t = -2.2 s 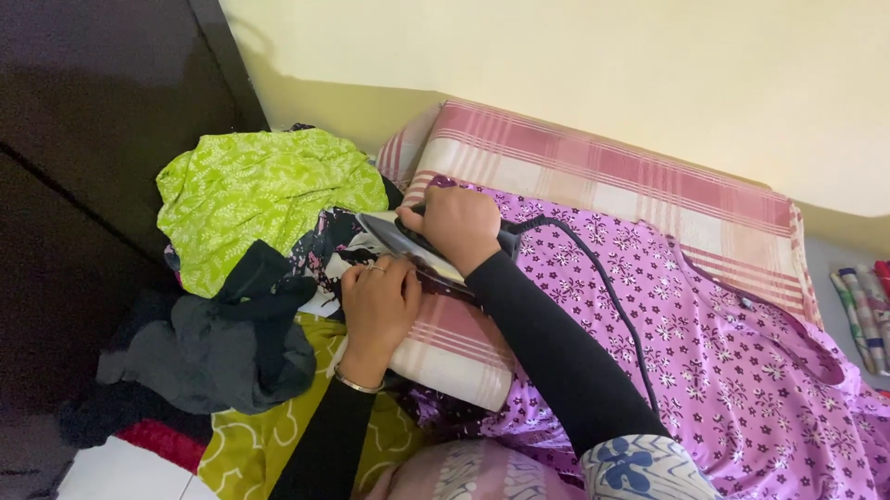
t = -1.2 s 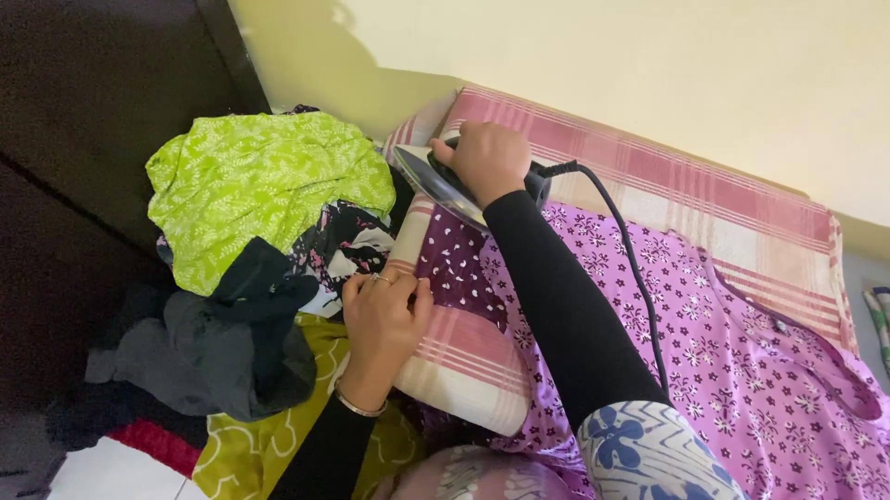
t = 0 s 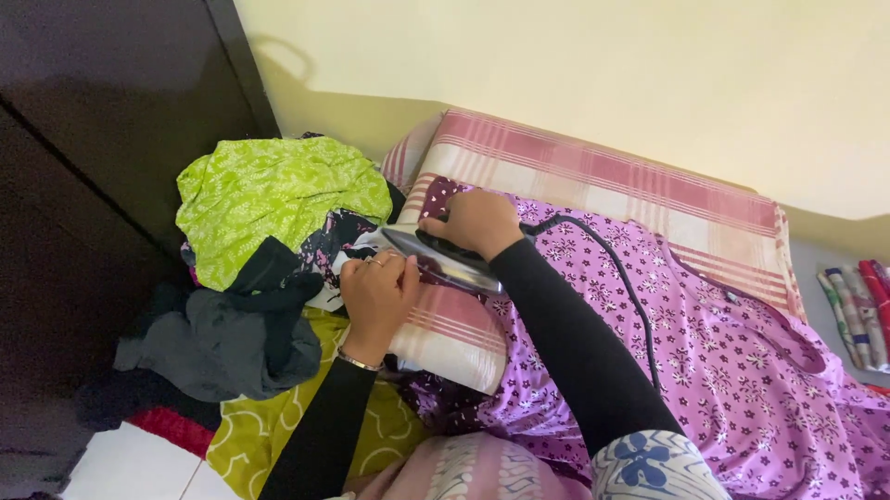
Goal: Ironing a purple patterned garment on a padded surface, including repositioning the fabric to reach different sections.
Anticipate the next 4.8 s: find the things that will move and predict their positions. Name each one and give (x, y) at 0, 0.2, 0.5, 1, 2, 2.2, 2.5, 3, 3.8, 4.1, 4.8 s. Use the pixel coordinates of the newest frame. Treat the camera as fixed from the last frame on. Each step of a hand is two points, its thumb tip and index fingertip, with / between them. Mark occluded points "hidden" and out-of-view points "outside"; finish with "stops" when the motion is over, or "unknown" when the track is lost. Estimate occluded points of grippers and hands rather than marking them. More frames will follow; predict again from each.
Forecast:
black and silver corded iron: (452, 256) (457, 263) (452, 262) (457, 213) (461, 190) (460, 206) (463, 234) (476, 269) (587, 273) (607, 326) (577, 317)
left hand: (416, 256)/(409, 278) (423, 259)/(409, 283) (432, 266)/(421, 274) (430, 267)/(420, 271) (426, 259)/(415, 266) (421, 256)/(413, 266) (419, 257)/(410, 266) (417, 258)/(405, 267) (421, 256)/(400, 261) (416, 248)/(396, 253) (410, 248)/(393, 250)
right hand: (429, 223)/(458, 218) (435, 236)/(459, 226) (425, 230)/(457, 229) (427, 179)/(466, 186) (436, 156)/(470, 166) (434, 171)/(466, 180) (438, 202)/(463, 196) (453, 243)/(471, 229) (557, 240)/(584, 237) (580, 302)/(604, 298) (550, 290)/(583, 289)

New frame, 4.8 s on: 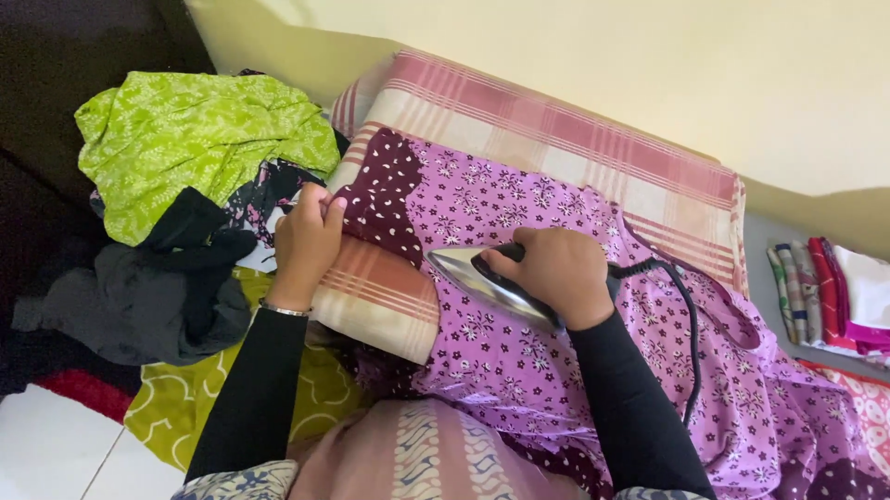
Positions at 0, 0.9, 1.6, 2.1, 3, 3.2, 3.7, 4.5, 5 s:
black and silver corded iron: (515, 283) (445, 235) (498, 202) (485, 202) (426, 204) (430, 194) (427, 197) (429, 181) (426, 203)
left hand: (347, 204)/(329, 205) (348, 201)/(335, 202) (356, 207)/(339, 202) (390, 153)/(373, 151) (386, 141)/(378, 141) (386, 140)/(380, 143) (387, 142)/(381, 145) (382, 146)/(378, 140) (379, 163)/(369, 162)
right hand: (488, 254)/(524, 254) (426, 212)/(457, 208) (473, 158)/(513, 169) (479, 155)/(482, 140) (434, 137)/(425, 135) (434, 128)/(429, 131) (431, 131)/(435, 131) (440, 119)/(429, 123) (431, 141)/(418, 143)

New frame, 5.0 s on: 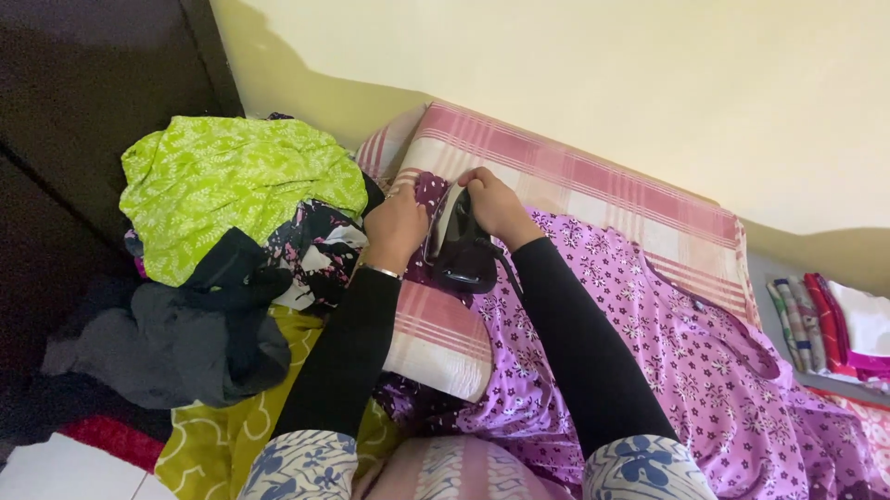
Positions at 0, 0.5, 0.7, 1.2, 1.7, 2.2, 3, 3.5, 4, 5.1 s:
black and silver corded iron: (463, 243) (468, 260) (469, 263) (467, 264) (465, 256) (461, 230) (459, 212) (463, 238) (465, 266) (461, 224)
left hand: (420, 205)/(409, 203) (416, 219)/(404, 214) (412, 220)/(402, 213) (411, 220)/(403, 216) (415, 224)/(405, 212) (418, 227)/(406, 212) (412, 223)/(403, 214) stops
right hand: (472, 185)/(457, 187) (474, 202)/(458, 202) (473, 205)/(458, 205) (471, 203)/(459, 204) (464, 198)/(455, 198) (464, 173)/(458, 175) (466, 153)/(464, 156) (465, 179)/(461, 182) (458, 211)/(451, 210) (464, 166)/(460, 170)

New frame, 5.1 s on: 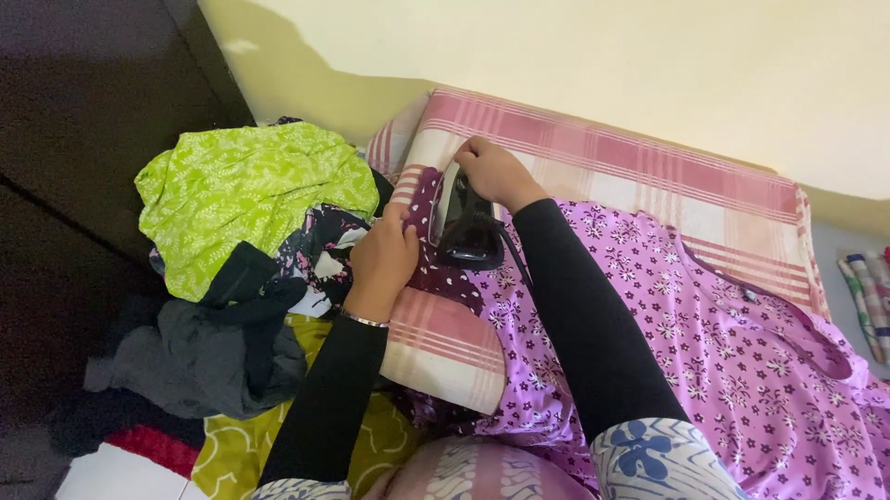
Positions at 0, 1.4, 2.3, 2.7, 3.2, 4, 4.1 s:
black and silver corded iron: (466, 219) (472, 265) (436, 219) (432, 235) (448, 244) (585, 266) (597, 283)
left hand: (410, 226)/(403, 217) (410, 227)/(405, 221) (376, 242)/(376, 232) (364, 233)/(364, 223) (415, 251)/(407, 241) (417, 263)/(413, 250) (414, 261)/(409, 248)
right hand: (462, 157)/(461, 162) (458, 205)/(451, 204) (426, 158)/(417, 159) (426, 174)/(416, 176) (439, 187)/(451, 175) (579, 241)/(573, 210) (589, 260)/(577, 229)

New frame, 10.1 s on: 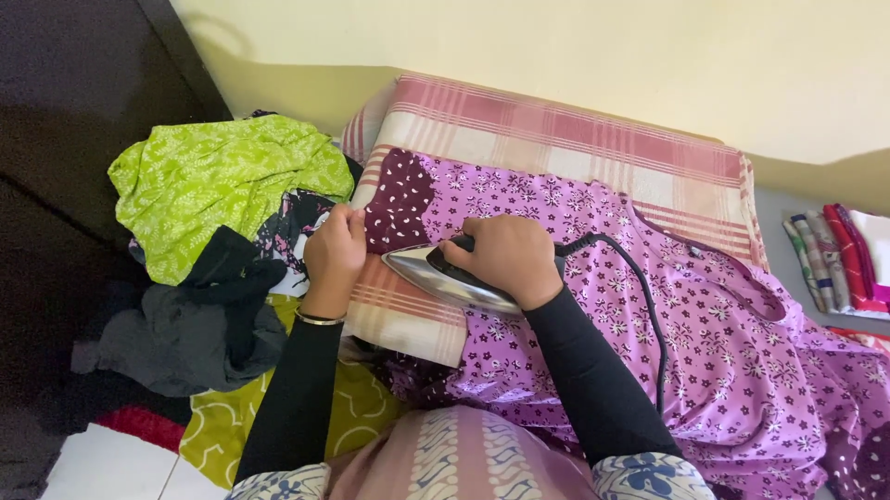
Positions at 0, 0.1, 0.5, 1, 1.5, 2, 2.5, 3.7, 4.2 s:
black and silver corded iron: (464, 272) (465, 270) (467, 271) (480, 273) (490, 251) (486, 199) (493, 198) (577, 252) (579, 202)
left hand: (361, 213)/(354, 224) (361, 213)/(354, 224) (361, 213)/(353, 222) (361, 214)/(351, 223) (360, 213)/(354, 227) (371, 220)/(358, 224) stops
right hand: (446, 242)/(477, 244) (446, 240)/(477, 242) (450, 247)/(476, 243) (462, 250)/(488, 246) (472, 221)/(500, 222) (464, 158)/(494, 165) (467, 153)/(501, 165) (561, 216)/(594, 227) (561, 160)/(595, 175)

